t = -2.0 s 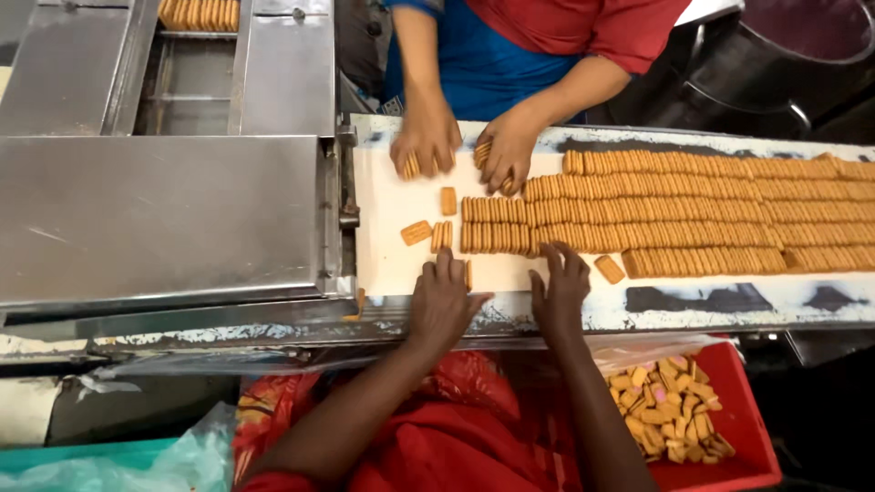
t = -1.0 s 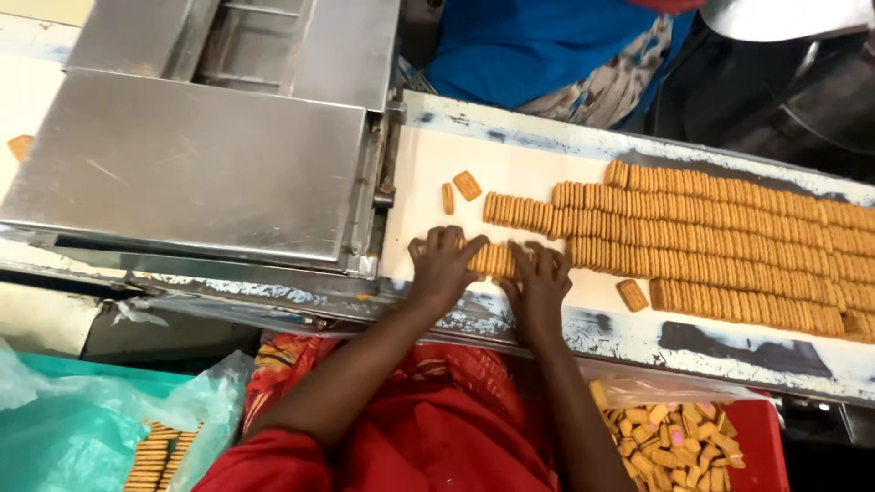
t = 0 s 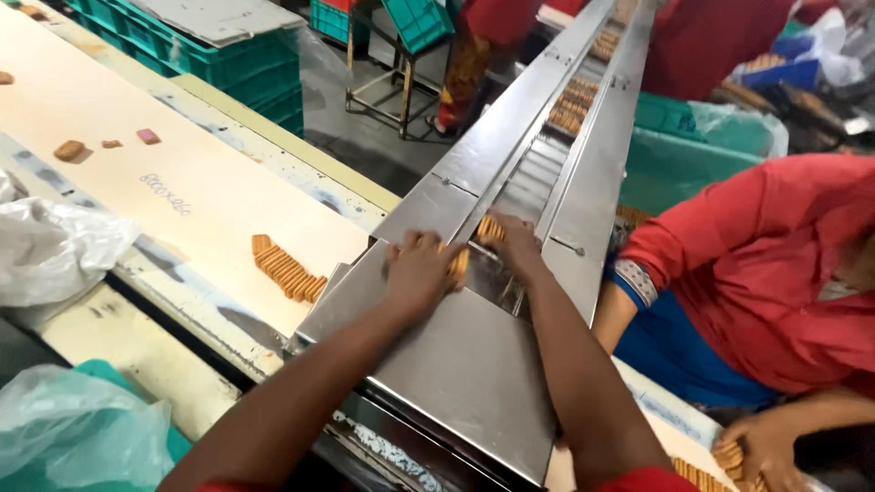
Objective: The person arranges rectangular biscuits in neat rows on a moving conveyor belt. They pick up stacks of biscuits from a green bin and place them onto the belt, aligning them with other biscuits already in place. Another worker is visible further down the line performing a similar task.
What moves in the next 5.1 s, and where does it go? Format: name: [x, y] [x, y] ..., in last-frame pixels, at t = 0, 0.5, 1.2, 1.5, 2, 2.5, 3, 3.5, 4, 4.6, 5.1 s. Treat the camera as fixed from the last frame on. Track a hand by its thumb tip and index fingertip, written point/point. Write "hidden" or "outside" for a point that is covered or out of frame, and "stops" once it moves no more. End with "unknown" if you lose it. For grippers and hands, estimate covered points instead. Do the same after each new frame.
stack of biscuits: [457, 260] [486, 203] [486, 203] hidden hidden hidden hidden hidden hidden hidden hidden
long row of biscuits: [287, 269] [287, 269] [304, 277] [284, 272] [262, 275] [242, 277] outside outside outside outside outside
left hand: [461, 284]/[464, 246] [348, 219]/[347, 186] [256, 239]/[243, 226] [257, 250]/[258, 223] [228, 267]/[220, 246] [213, 272]/[216, 247] outside outside outside outside outside/[560, 463]
right hand: [491, 234]/[494, 203] [504, 307]/[512, 277] [240, 346]/[240, 293] [265, 306]/[290, 263] [245, 301]/[280, 265] [222, 293]/[239, 261] outside outside outside outside outside

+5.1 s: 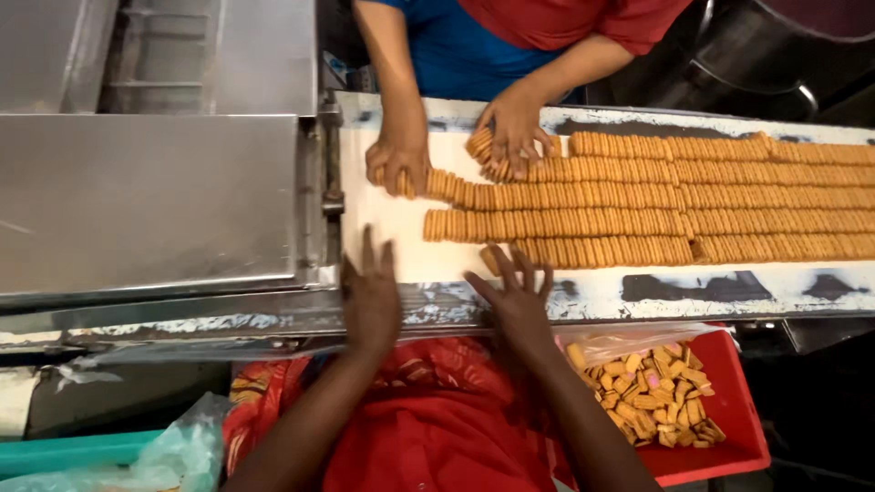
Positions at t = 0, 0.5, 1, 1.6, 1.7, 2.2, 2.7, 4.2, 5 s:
stack of biscuits: [547, 253] [540, 253] [543, 253] [462, 275] [460, 268] [69, 96] [78, 38] hidden hidden
stack of biscuits: [492, 225] [492, 225] [492, 225] [492, 225] [492, 225] [492, 225] [492, 225] [164, 103] hidden
left hand: [371, 289]/[379, 239] [473, 274]/[466, 248] [497, 286]/[491, 241] [467, 290]/[460, 251] [459, 281]/[453, 235] [131, 134]/[73, 81] [232, 95]/[220, 24] [135, 146]/[71, 89] outside
right hand: [496, 305]/[470, 274] [510, 278]/[501, 250] [593, 270]/[584, 239] [470, 294]/[471, 254] [459, 281]/[465, 238] [145, 62]/[109, 8] [272, 278]/[270, 213] [181, 70]/[151, 26] [208, 115]/[185, 78]

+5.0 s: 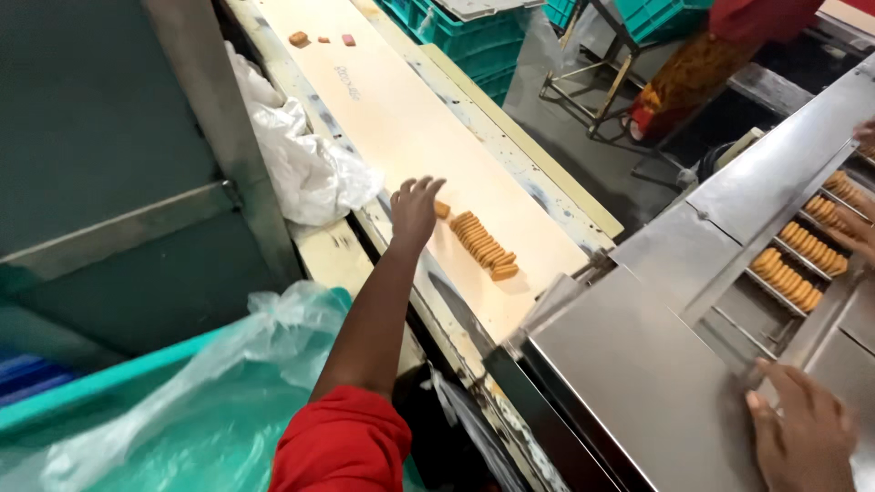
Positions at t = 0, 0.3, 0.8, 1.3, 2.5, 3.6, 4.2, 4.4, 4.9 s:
short row of biscuits: [479, 239] [477, 236] [484, 248] [746, 318] hidden hidden hidden hidden hidden
small bunch of biscuits: hidden hidden hidden [582, 288] [499, 258] hidden outside outside hidden
left hand: [426, 199]/[444, 179] [452, 203]/[460, 185] [474, 258]/[491, 230] [726, 330]/[758, 310] [511, 246]/[506, 232] unknown
right hand: [755, 400]/[767, 366] [773, 402]/[788, 373] [759, 389]/[777, 356] [738, 462]/[764, 417] [750, 450]/[761, 413] outside outside outside outside

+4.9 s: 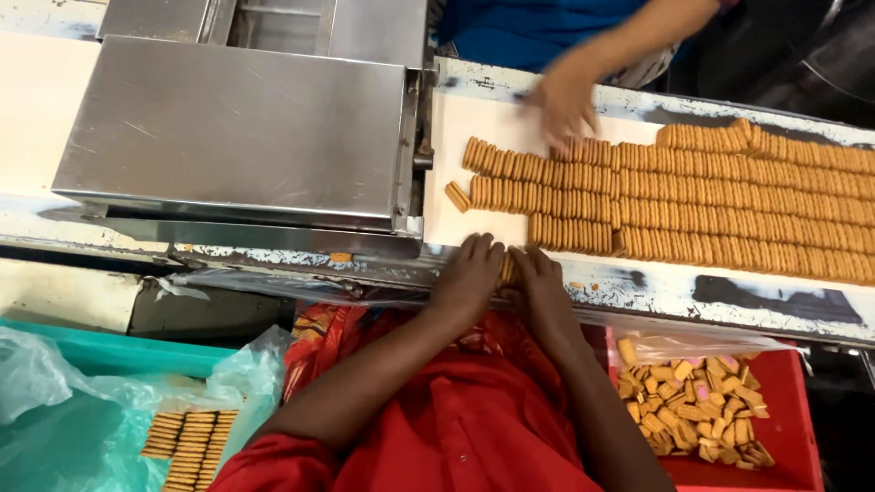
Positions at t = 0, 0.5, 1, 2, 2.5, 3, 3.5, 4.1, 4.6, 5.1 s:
stack of biscuits: [507, 268] [504, 284] [576, 252] outside outside hidden hidden hidden hidden hidden
stack of biscuits: hidden hidden [636, 246] [636, 246] [636, 246] [612, 239] [572, 250] [505, 206] [231, 26] outside
left hand: [491, 277]/[500, 248] [501, 250]/[500, 224] [569, 262]/[567, 226] [276, 40]/outside [484, 234]/[490, 195] [560, 273]/[565, 225] [526, 273]/[528, 224] [469, 207]/[479, 159] [260, 65]/[236, 10] [427, 116]/[431, 80]
right hand: [508, 296]/[514, 248] [491, 307]/[497, 264] [566, 305]/[576, 271] outside [483, 254]/[495, 212] [562, 265]/[568, 241] [624, 266]/[630, 239] [534, 230]/[549, 186] outside [476, 246]/[473, 231]

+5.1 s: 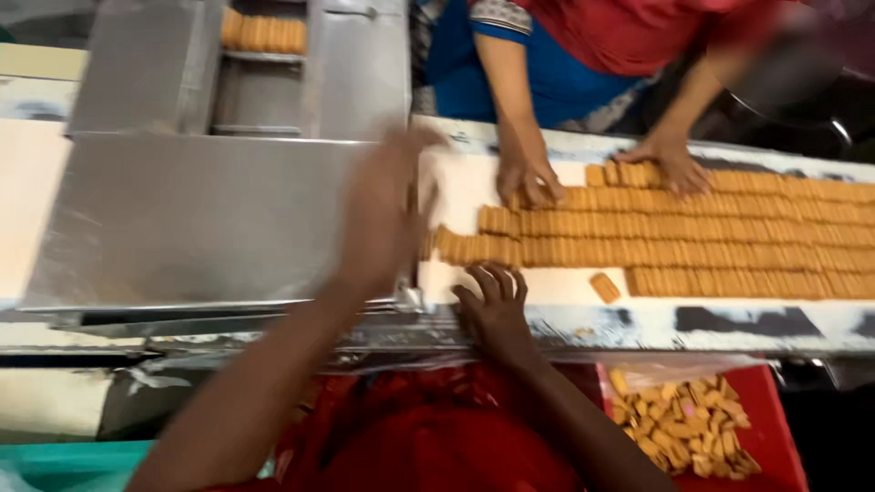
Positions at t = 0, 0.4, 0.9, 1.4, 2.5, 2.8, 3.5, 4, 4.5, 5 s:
stack of biscuits: [485, 250] [521, 249] [497, 268] [482, 227] hidden hidden hidden hidden hidden hidden
short stack of biscuits: hidden hidden hidden [498, 283] [498, 283] [491, 282] [516, 314] [501, 329] [485, 308] [181, 71]
left hand: [424, 192]/[428, 161] [481, 279]/[492, 238] [493, 300]/[488, 261] [472, 276]/[461, 228] [447, 267]/[440, 210] [480, 300]/[467, 259] [508, 314]/[509, 292] [499, 319]/[496, 316] [475, 329]/[455, 282] [198, 178]/[167, 158]
right hand: [471, 300]/[467, 286] [573, 281]/[579, 250] [542, 295]/[546, 256] [535, 266]/[540, 222] [512, 245]/[513, 211] [494, 323]/[509, 270] [542, 330]/[552, 294] [498, 342]/[502, 300] [479, 283]/[487, 248] [233, 82]/[219, 32]

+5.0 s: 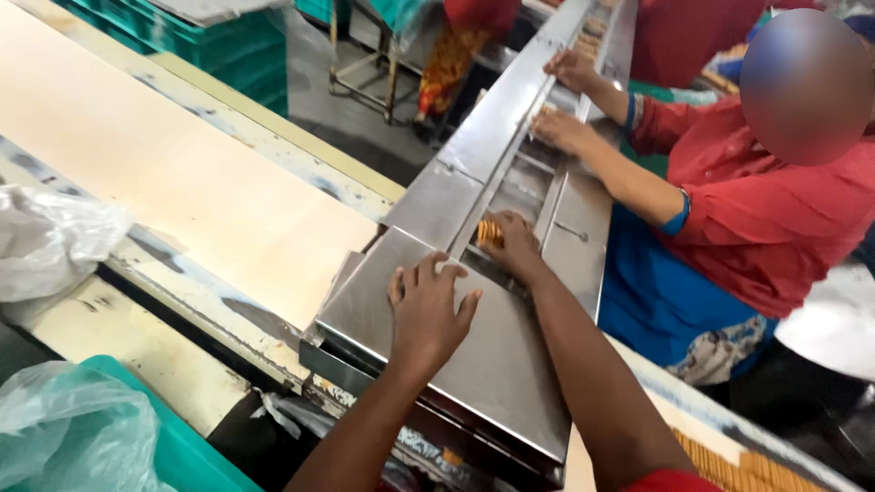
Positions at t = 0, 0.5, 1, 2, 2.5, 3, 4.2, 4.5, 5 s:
short stack of biscuits: [489, 234] [585, 243] hidden hidden hidden hidden hidden hidden hidden
stack of biscuits: hidden outside outside outside [454, 284] [536, 232] hidden hidden hidden
stack of biscuits: hidden hidden hidden hidden hidden hidden outside outside [464, 262]
left hand: [476, 303]/[462, 280] [594, 489]/[606, 471] outside outside [461, 311]/[456, 266] [520, 256]/[532, 226] outside/[603, 476] outside/[628, 462] [472, 297]/[472, 255]
right hand: [484, 242]/[492, 211] outside/[578, 487] outside outside [491, 266]/[501, 230] [525, 325]/[538, 292] outside outside [492, 251]/[499, 220]

